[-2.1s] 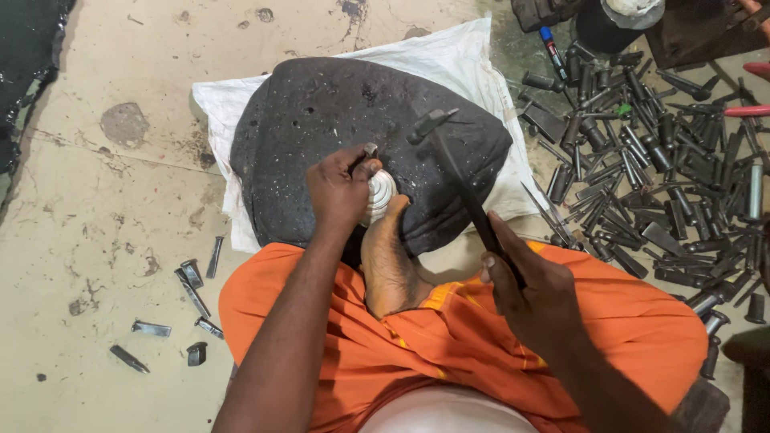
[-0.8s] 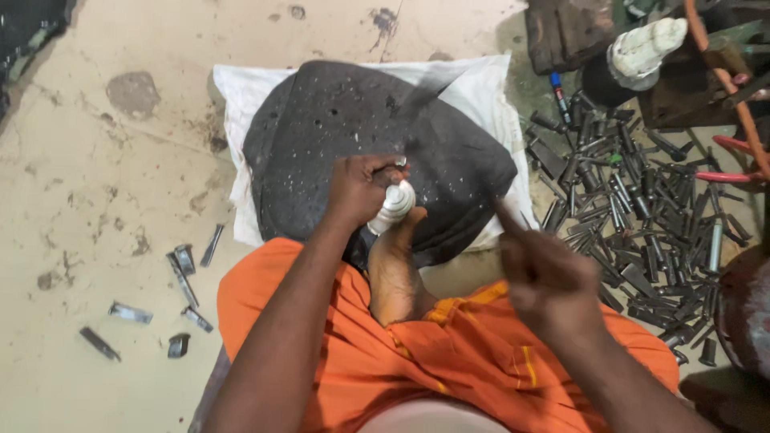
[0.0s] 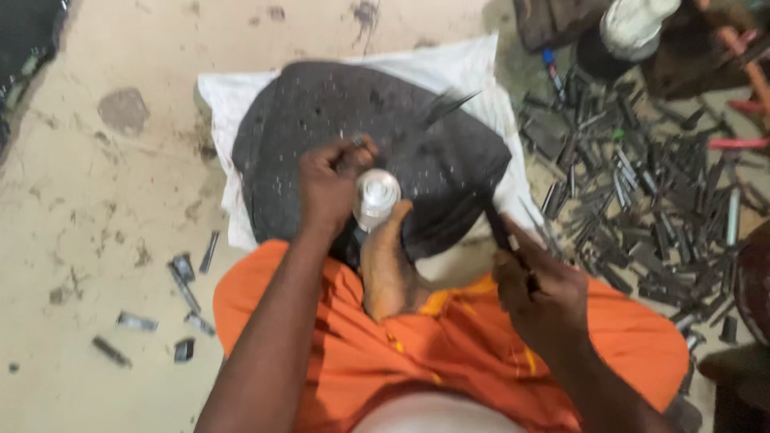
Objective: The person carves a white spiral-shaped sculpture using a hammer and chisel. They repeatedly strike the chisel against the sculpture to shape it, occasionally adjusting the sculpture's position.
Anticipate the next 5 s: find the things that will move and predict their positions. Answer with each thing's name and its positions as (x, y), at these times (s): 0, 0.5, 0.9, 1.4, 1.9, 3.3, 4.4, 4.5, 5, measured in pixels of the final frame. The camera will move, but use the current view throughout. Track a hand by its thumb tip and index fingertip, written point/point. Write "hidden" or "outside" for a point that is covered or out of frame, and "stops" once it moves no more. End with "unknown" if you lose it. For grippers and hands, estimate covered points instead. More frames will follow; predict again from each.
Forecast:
dark-handled hammer: (484, 192) (481, 216) (527, 190) (446, 225) (463, 244) (462, 244) (525, 250) stops
slim steel chisel: (359, 147) (386, 167) (388, 174) (392, 186) (394, 188) (387, 179) (343, 170) (345, 166) (387, 151)
left hand: (370, 156)/(373, 145) (390, 175)/(384, 161) (386, 180)/(387, 165) (393, 186)/(395, 173) (389, 194)/(395, 179) (377, 198)/(393, 188) (341, 164)/(353, 161) (348, 158)/(359, 159) (403, 142)/(406, 160)
right hand: (498, 252)/(502, 213) (496, 272)/(503, 231) (527, 262)/(541, 224) (471, 283)/(474, 252) (470, 285)/(478, 254) (476, 286)/(483, 264) (516, 300)/(527, 277) stops

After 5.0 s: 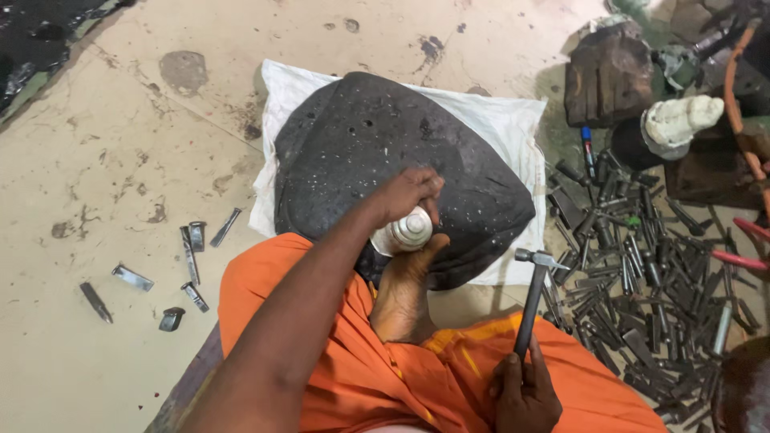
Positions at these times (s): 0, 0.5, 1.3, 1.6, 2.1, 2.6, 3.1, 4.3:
dark-handled hammer: (531, 307) (532, 276) (501, 223) (469, 231) (525, 232) (482, 235) (452, 251) (501, 256)
slim steel chisel: (427, 178) (374, 188) (406, 198) (405, 199) (402, 202) (401, 207) (398, 211) (396, 191)
left hand: (445, 174)/(442, 191) (377, 196)/(380, 184) (403, 202)/(409, 197) (405, 204)/(410, 196) (398, 208)/(403, 199) (395, 210)/(402, 201) (390, 214)/(399, 204) (397, 199)/(395, 186)
right hand: (511, 359)/(529, 337) (525, 335)/(541, 305) (527, 305)/(534, 258) (502, 305)/(498, 259) (526, 313)/(523, 289) (518, 307)/(514, 283) (505, 321)/(499, 291) (511, 310)/(524, 269)

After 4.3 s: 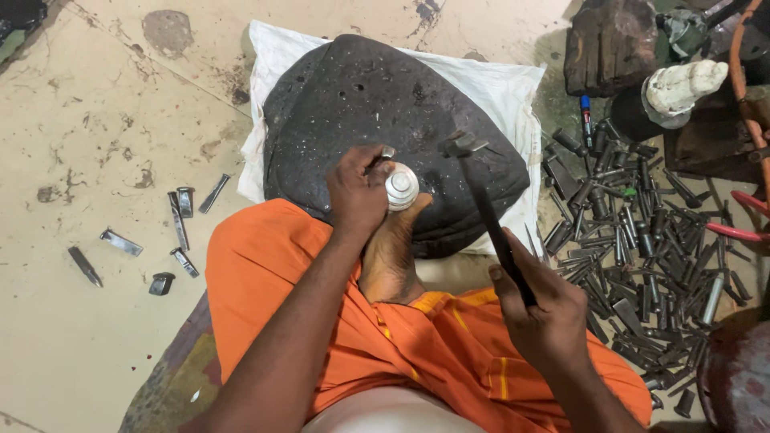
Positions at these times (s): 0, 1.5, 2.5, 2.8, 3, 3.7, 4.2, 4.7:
dark-handled hammer: (488, 216) (516, 170) (462, 192) (469, 197) (523, 189) (491, 226) (514, 172) (571, 157)
slim steel chisel: (385, 154) (398, 154) (401, 161) (404, 157) (406, 155) (397, 147) stops
left hand: (387, 163)/(384, 149) (392, 158)/(402, 148) (400, 158)/(409, 152) (401, 157)/(412, 151) (402, 155)/(411, 151) (407, 158)/(398, 141) (407, 158)/(397, 148) (410, 159)/(397, 150)
right hand: (497, 270)/(511, 230) (501, 235)/(507, 199) (485, 258)/(494, 223) (483, 258)/(497, 213) (505, 256)/(518, 221) (493, 278)/(507, 240) (521, 243)/(541, 199) (535, 242)/(554, 204)

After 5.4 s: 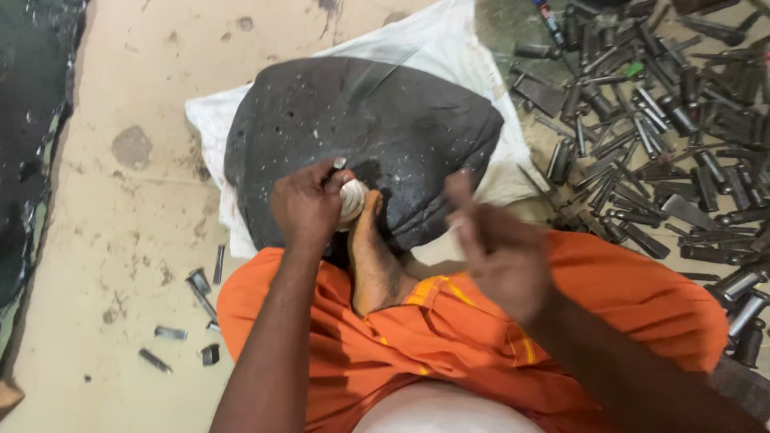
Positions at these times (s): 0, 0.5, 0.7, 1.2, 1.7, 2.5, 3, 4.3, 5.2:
dark-handled hammer: (439, 156) (445, 167) (412, 202) (468, 197) (432, 228) (411, 234) (411, 246) (476, 238) (464, 247)
white spiral sculpture: (350, 201) (350, 201) (350, 201) (350, 201) (350, 201) (350, 201) (350, 201) (350, 201) (334, 223)
slim steel chisel: (339, 166) (345, 170) (346, 173) (351, 178) (354, 184) (355, 192) (355, 200) hidden (220, 265)
left hand: (351, 169)/(337, 161) (353, 175)/(344, 161) (354, 177)/(347, 165) (356, 183)/(350, 167) (350, 187)/(354, 170) (353, 200)/(360, 181) (356, 211)/(362, 189) (245, 241)/(232, 238) (348, 213)/(325, 189)
right hand: (480, 210)/(484, 166) (463, 231)/(468, 191) (455, 250)/(451, 209) (472, 257)/(475, 221) (457, 274)/(457, 241) (445, 292)/(447, 260) (441, 293)/(441, 284) (484, 293)/(498, 263) (475, 283)/(478, 257)

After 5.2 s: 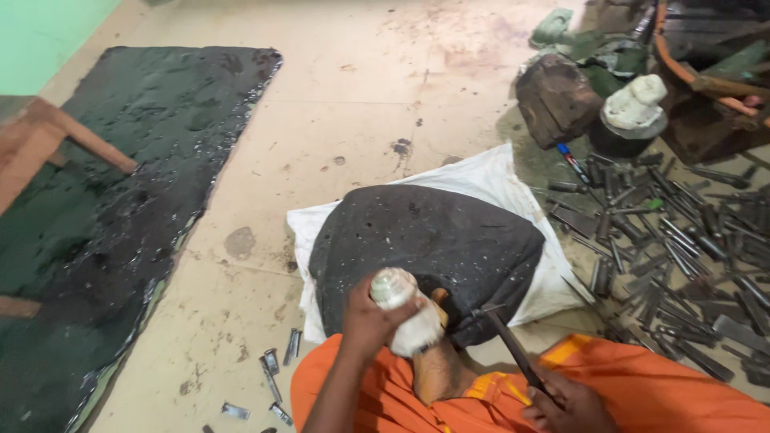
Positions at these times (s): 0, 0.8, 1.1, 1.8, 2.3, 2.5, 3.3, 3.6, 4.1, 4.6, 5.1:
white spiral sculpture: (405, 310) (513, 422) (533, 426) outside outside outside (403, 274) (427, 301) (418, 297) stops
left hand: (419, 302)/(400, 282) outside/(496, 372) outside/(482, 378) outside/(497, 401) outside/(494, 402) outside/(496, 409) (419, 289)/(389, 245) (427, 327)/(428, 282) (416, 312)/(407, 274) (455, 326)/(445, 300) (449, 383)/(443, 366)
right hand: (529, 390)/(530, 364) (546, 382)/(523, 350) (533, 382)/(506, 365) (523, 399)/(491, 399) (523, 393)/(489, 405) (523, 395)/(488, 412) (526, 410)/outside (520, 416)/outside (512, 416)/(485, 431) (597, 401)/(578, 405) (719, 397)/(709, 374)

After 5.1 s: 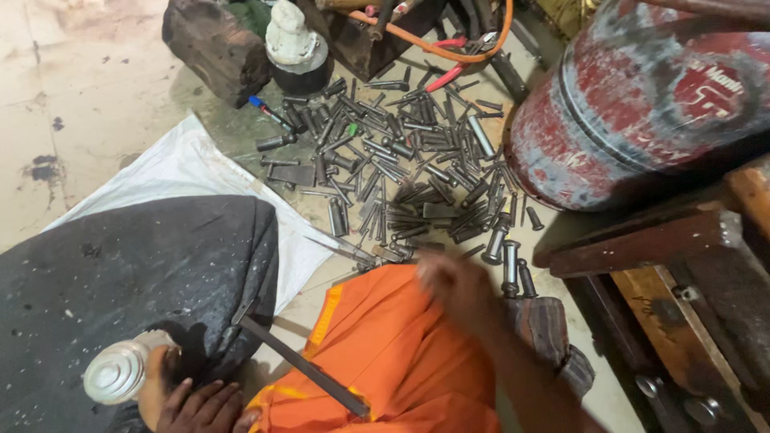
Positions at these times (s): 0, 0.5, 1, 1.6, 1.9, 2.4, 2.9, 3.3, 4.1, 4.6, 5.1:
dark-handled hammer: (301, 363) (301, 363) (301, 363) (285, 349) (295, 349) (336, 265) (316, 254) (329, 236) (296, 336) (248, 297) (134, 257)
wide flat steel chisel: hidden hidden (356, 292) outside outside outside outside outside outside (92, 326) (96, 332)
left hand: (251, 406)/(238, 394) (251, 392)/(245, 383) (316, 375)/(307, 338) outside outside outside outside outside/(41, 422) (49, 357)/(27, 355) (118, 326)/(86, 331) (114, 335)/(81, 326)
right hand: (435, 277)/(426, 262) (424, 257)/(433, 247) (362, 321)/(357, 313) (301, 372)/(290, 332) (301, 365)/(295, 314) (313, 309)/(300, 286) (297, 284)/(298, 287) (308, 260)/(303, 246) (304, 362)/(303, 360) (291, 344)/(277, 325) (211, 314)/(173, 271)

